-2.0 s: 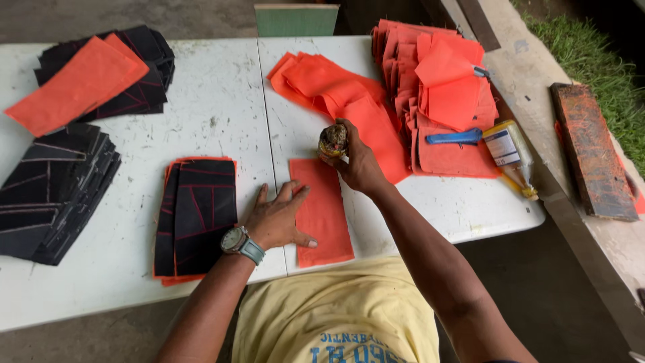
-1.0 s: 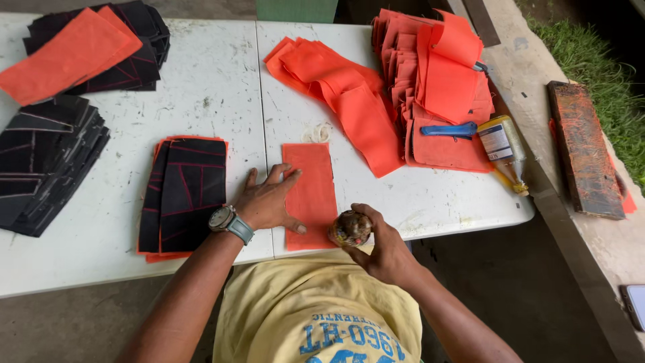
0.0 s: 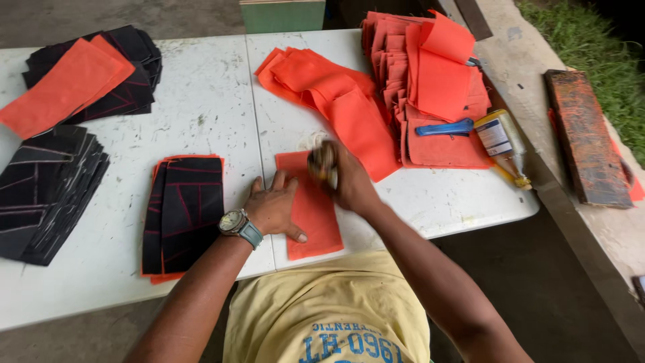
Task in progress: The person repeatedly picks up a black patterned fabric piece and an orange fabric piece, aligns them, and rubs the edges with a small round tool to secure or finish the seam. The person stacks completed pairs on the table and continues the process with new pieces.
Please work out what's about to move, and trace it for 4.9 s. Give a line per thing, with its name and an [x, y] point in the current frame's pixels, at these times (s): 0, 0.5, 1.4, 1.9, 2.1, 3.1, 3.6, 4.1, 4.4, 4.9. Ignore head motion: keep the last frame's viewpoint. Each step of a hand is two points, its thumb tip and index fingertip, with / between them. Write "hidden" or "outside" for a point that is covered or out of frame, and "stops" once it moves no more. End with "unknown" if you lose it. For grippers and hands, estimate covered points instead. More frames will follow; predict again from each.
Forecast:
small glue jar with crusted top: [322, 164] [342, 210] [355, 217] [433, 190] [456, 186] stops
joined orange and black fabric pair: [308, 205] [293, 219] [290, 216] [303, 240] [307, 218] [155, 197] [186, 224] [189, 219] [186, 221] [183, 223]
stack of joined black and orange fabric pairs: [183, 217] [183, 217] [183, 217] [183, 217] [183, 217] [183, 217] [183, 217] [186, 230] stops
left hand: [301, 244]/[294, 179] [311, 237]/[316, 207] [308, 240]/[312, 206] [313, 266]/[324, 226] [304, 230]/[299, 202] [192, 220]/[195, 219] [236, 240]/[195, 180] [203, 246]/[173, 193] [223, 226]/[181, 181] [363, 208]/[358, 188]
right hand: [315, 181]/[325, 141] [347, 216]/[354, 170] [352, 230]/[358, 184] [421, 213]/[461, 169] [446, 202]/[506, 161] [469, 201]/[543, 163] [498, 188]/[508, 169] [357, 219]/[363, 194] [362, 210]/[354, 199] [301, 247]/[287, 201]

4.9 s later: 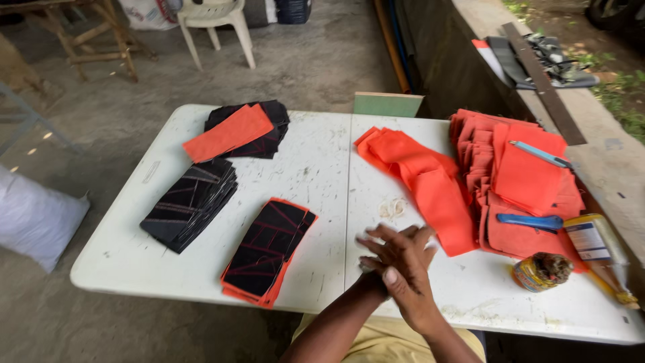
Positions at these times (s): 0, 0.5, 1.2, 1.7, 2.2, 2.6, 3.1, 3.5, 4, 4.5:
small bunch of flat orange fabric strips: [228, 133] [228, 133] [228, 133] [228, 133] [228, 133] [228, 133] [239, 135] [246, 142] stops
black fabric piece with red stitching: hidden hidden hidden [251, 123] [264, 130] [254, 134] [282, 129] [348, 161] [380, 228] [371, 215]
black stitched fabric piece with grey backing: hidden hidden hidden hidden hidden hidden [279, 135] [341, 165] [374, 222] [366, 211]
left hand: [440, 262]/[438, 243] [276, 162]/[264, 155] [276, 144]/[268, 133] [244, 125]/[243, 122] [267, 126]/[257, 116] [283, 142]/[264, 127] [272, 131]/[273, 121] [322, 164]/[321, 154] [340, 212]/[346, 197] [344, 209]/[348, 194]
right hand: [390, 271]/[382, 233] [431, 266]/[429, 250] [428, 262]/[430, 249] [426, 262]/[427, 250] [426, 265]/[429, 253] [426, 270]/[430, 258] [428, 263]/[431, 252] [418, 250]/[421, 217] [423, 235]/[410, 222] [419, 231]/[432, 208]

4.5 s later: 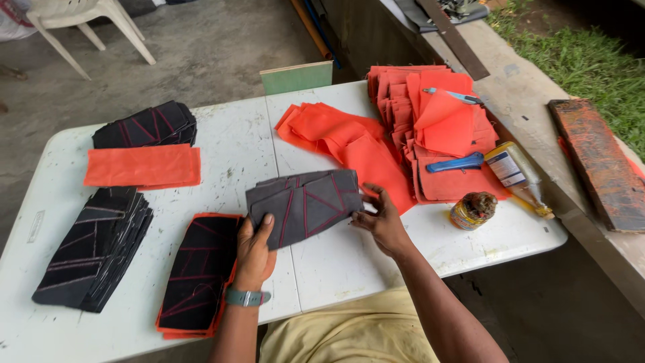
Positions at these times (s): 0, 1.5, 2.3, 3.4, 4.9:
black fabric piece with red stitching: [304, 210] [302, 193] stops
black stitched fabric piece with grey backing: [303, 203] [349, 249] [344, 254] stops
single orange fabric piece: hidden [367, 165] [367, 165] [393, 146] [364, 218]
left hand: [269, 215]/[271, 196] [327, 261]/[322, 239] [357, 209]/[353, 198] [376, 183]/[366, 155] [329, 260]/[330, 244]
right hand: [355, 213]/[365, 184] [393, 235]/[412, 217] [386, 185]/[390, 170] [423, 149]/[425, 144] [406, 223]/[401, 218]

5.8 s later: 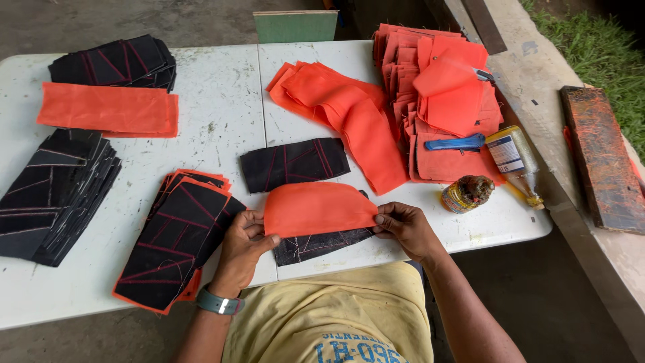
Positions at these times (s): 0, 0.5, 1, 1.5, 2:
single orange fabric piece: [321, 209] [317, 209] [325, 208] [332, 219] [330, 222]
left hand: [279, 239]/[267, 215] [276, 243]/[266, 215] [283, 216]/[277, 214] [289, 236]/[269, 222] [287, 240]/[267, 219]
right hand: [378, 217]/[374, 214] [375, 216]/[374, 213] [379, 221]/[378, 221] [385, 223]/[397, 208] [378, 233]/[398, 216]

